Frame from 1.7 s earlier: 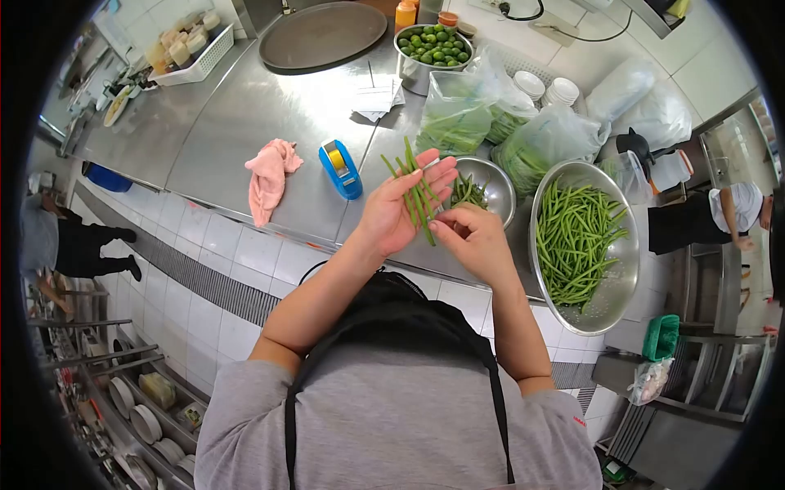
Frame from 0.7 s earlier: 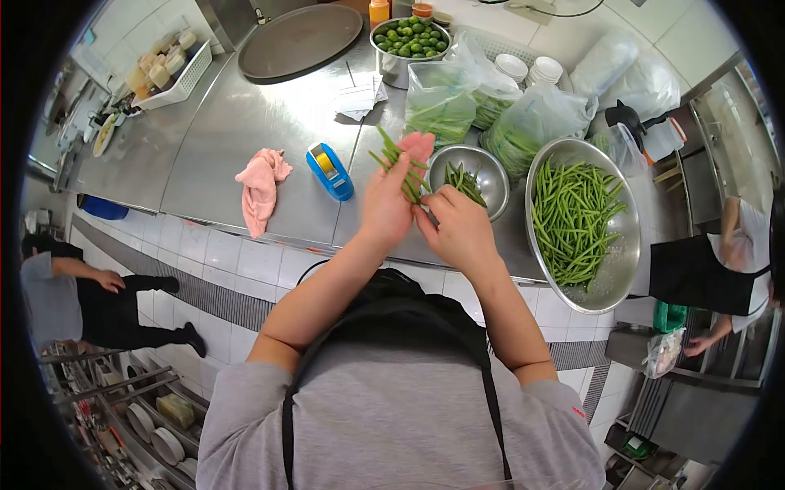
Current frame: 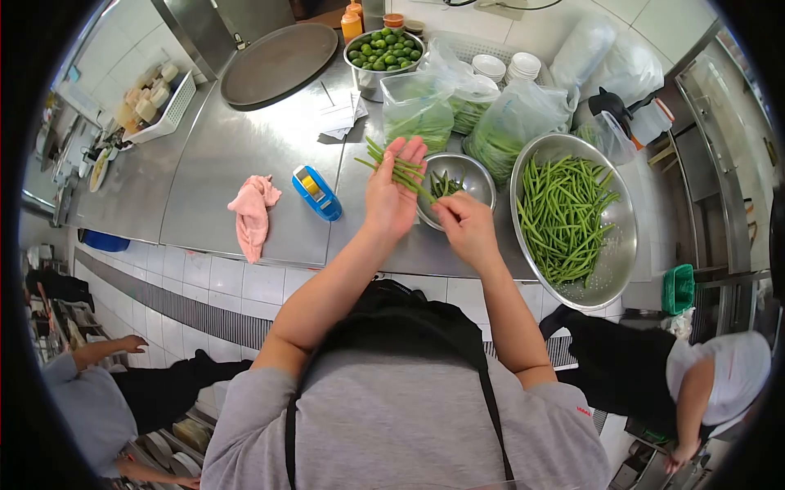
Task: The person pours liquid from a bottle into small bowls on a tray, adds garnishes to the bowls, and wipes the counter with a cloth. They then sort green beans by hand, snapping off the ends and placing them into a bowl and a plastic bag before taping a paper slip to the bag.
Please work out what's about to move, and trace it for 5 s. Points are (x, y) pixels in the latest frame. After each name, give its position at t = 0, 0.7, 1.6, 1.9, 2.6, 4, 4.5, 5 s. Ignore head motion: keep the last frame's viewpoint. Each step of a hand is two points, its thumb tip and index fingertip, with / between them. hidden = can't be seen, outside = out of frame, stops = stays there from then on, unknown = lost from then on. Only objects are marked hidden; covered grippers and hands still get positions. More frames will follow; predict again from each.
bunch of green beans: (397, 170) (388, 193) (369, 197) (383, 201) (374, 218) (384, 225) stops
left hand: (388, 151)/(402, 135) (386, 198)/(370, 200) (367, 190)/(382, 190) (377, 186)/(385, 184) (361, 224)/(368, 211) (499, 246)/(507, 240) (511, 253)/(519, 247) (534, 273)/(540, 269)
right hand: (433, 209)/(435, 206) (407, 197)/(417, 164) (361, 212)/(359, 200) (378, 201)/(374, 190) (377, 220)/(383, 220) (610, 221)/(610, 219) (590, 222)/(591, 220) (582, 172)/(576, 168)

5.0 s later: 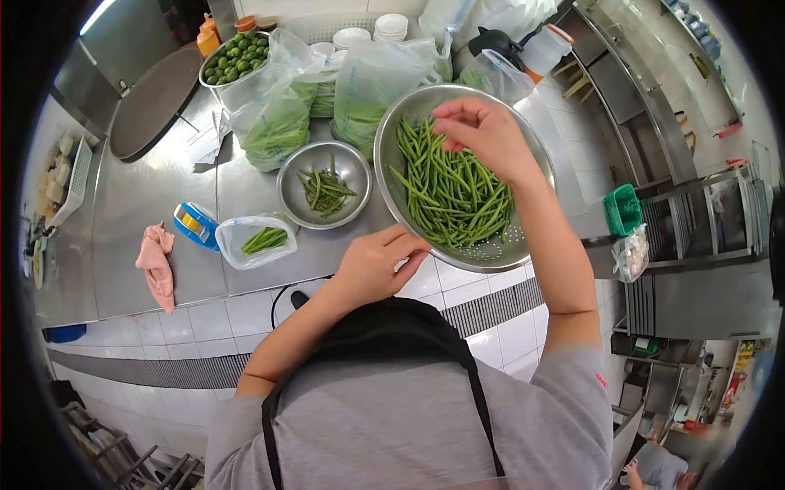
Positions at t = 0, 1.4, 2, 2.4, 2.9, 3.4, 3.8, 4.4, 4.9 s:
single green bean: hidden hidden hidden (426, 182) (365, 204) (322, 227) (305, 246) (270, 244) (220, 242)
left hand: (418, 250)/(424, 245) (397, 221)/(401, 213) (385, 227)/(388, 220) (388, 221)/(389, 212) (360, 196)/(374, 202) (315, 226)/(333, 238) (302, 255)/(298, 249) (277, 249)/(278, 237) (227, 238)/(231, 229)
right hand: (443, 120)/(438, 117) (438, 206)/(451, 199) (439, 203)/(446, 198) (463, 198)/(458, 202) (428, 184)/(421, 183) (350, 220)/(335, 205) (324, 243)/(315, 232) (309, 206)/(306, 195) (309, 214)/(303, 207)

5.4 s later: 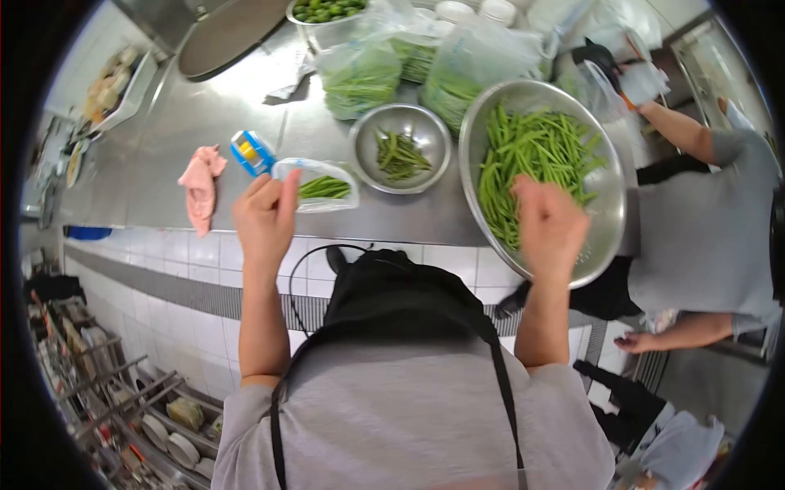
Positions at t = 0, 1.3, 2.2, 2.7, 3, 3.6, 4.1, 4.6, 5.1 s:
bunch of green beans: hidden hidden hidden (561, 154) (511, 165) (344, 201) (351, 219) (340, 181) (353, 188)
left hand: (293, 180)/(288, 186) (430, 236)/(408, 246) (423, 238)/(406, 247) (550, 154)/(549, 108) (524, 174)/(522, 177) (341, 208)/(357, 201) (339, 224)/(341, 232) (325, 186)/(332, 198) (350, 189)/(350, 201)
right hand: (521, 182)/(522, 192) (507, 222)/(503, 216) (492, 213)/(484, 206) (570, 159)/(565, 154) (556, 141)/(554, 131) (404, 184)/(402, 165) (370, 213)/(370, 209) (385, 162)/(385, 138) (376, 183)/(376, 181)

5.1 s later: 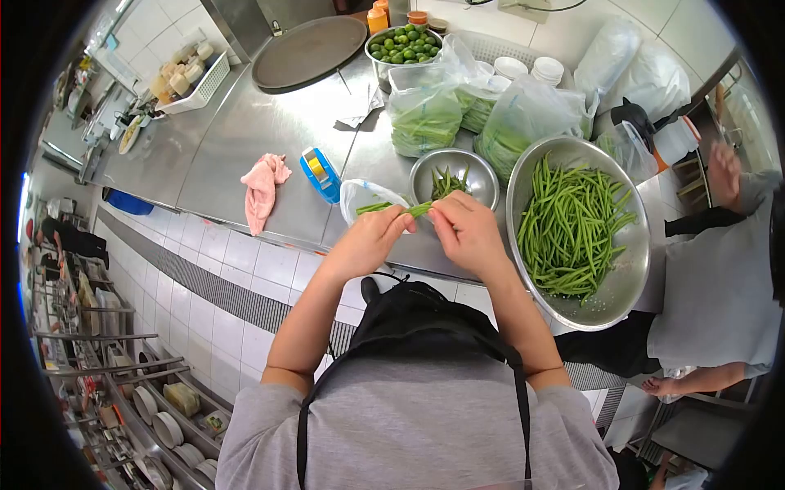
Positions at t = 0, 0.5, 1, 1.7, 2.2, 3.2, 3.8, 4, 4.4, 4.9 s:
bunch of green beans: (415, 212) (387, 203) (388, 196) (390, 193) (380, 192) (368, 187) (368, 193) (354, 187) (382, 204) (420, 221)
left hand: (412, 213)/(409, 224) (389, 188)/(399, 182) (396, 180)/(398, 178) (385, 176)/(396, 169) (369, 174)/(379, 165) (353, 171)/(363, 160) (356, 185)/(367, 167) (338, 174)/(348, 159) (375, 184)/(383, 178) (425, 215)/(432, 214)
right hand: (435, 211)/(434, 209) (463, 184)/(464, 170) (423, 203)/(426, 195) (455, 183)/(458, 176) (450, 189)/(445, 186) (424, 202)/(420, 192) (444, 182)/(445, 176) (456, 187)/(458, 179) (569, 224)/(570, 216) (546, 240)/(526, 214)

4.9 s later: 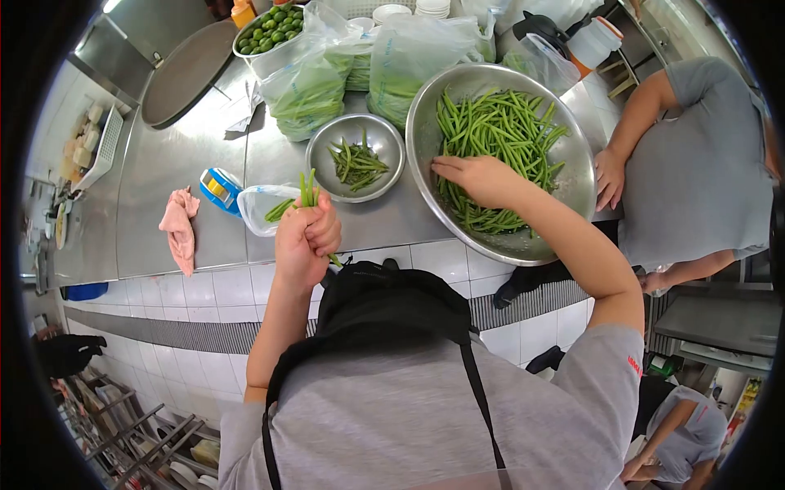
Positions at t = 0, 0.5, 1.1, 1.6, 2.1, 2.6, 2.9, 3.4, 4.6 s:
bunch of green beans: (312, 213) (321, 206) (460, 144) (455, 136) (441, 118) (316, 133) (328, 206) (285, 214) (276, 227)
small handful of green beans: hidden (469, 175) (521, 135) (524, 131) (506, 109) (516, 138) (368, 154) (305, 168) hidden
left hand: (316, 204)/(321, 201) (324, 192)/(331, 191) (496, 150)/(491, 152) (492, 143)/(484, 146) (470, 130)/(455, 139) (340, 105)/(353, 110) (341, 179)/(357, 194) (294, 191)/(303, 203) (290, 228)/(295, 236)
right hand: (470, 180)/(439, 159) (467, 173)/(460, 162) (501, 139)/(500, 138) (500, 133)/(501, 134) (468, 115)/(469, 116) (464, 147)/(466, 137) (340, 158)/(341, 156) (323, 175)/(312, 168) (347, 163)/(343, 143)

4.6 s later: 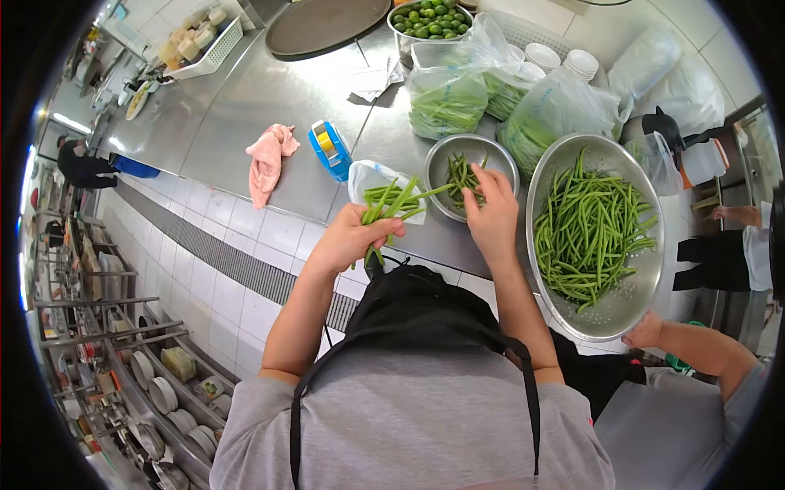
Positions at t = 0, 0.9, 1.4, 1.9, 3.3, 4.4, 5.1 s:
bunch of green beans: (386, 212) (385, 234) (384, 244) (390, 250) (392, 191) stops
left hand: (400, 220)/(400, 229) (403, 239)/(397, 252) (399, 248)/(391, 264) (404, 258)/(393, 270) (407, 176)/(418, 183) (402, 169)/(413, 170) (397, 167)/(410, 168)
right hand: (471, 184)/(475, 164) (437, 217)/(421, 193) (471, 189)/(468, 180) (427, 235)/(420, 225) (446, 229)/(439, 221) (458, 188)/(457, 173) (447, 203)/(450, 199)

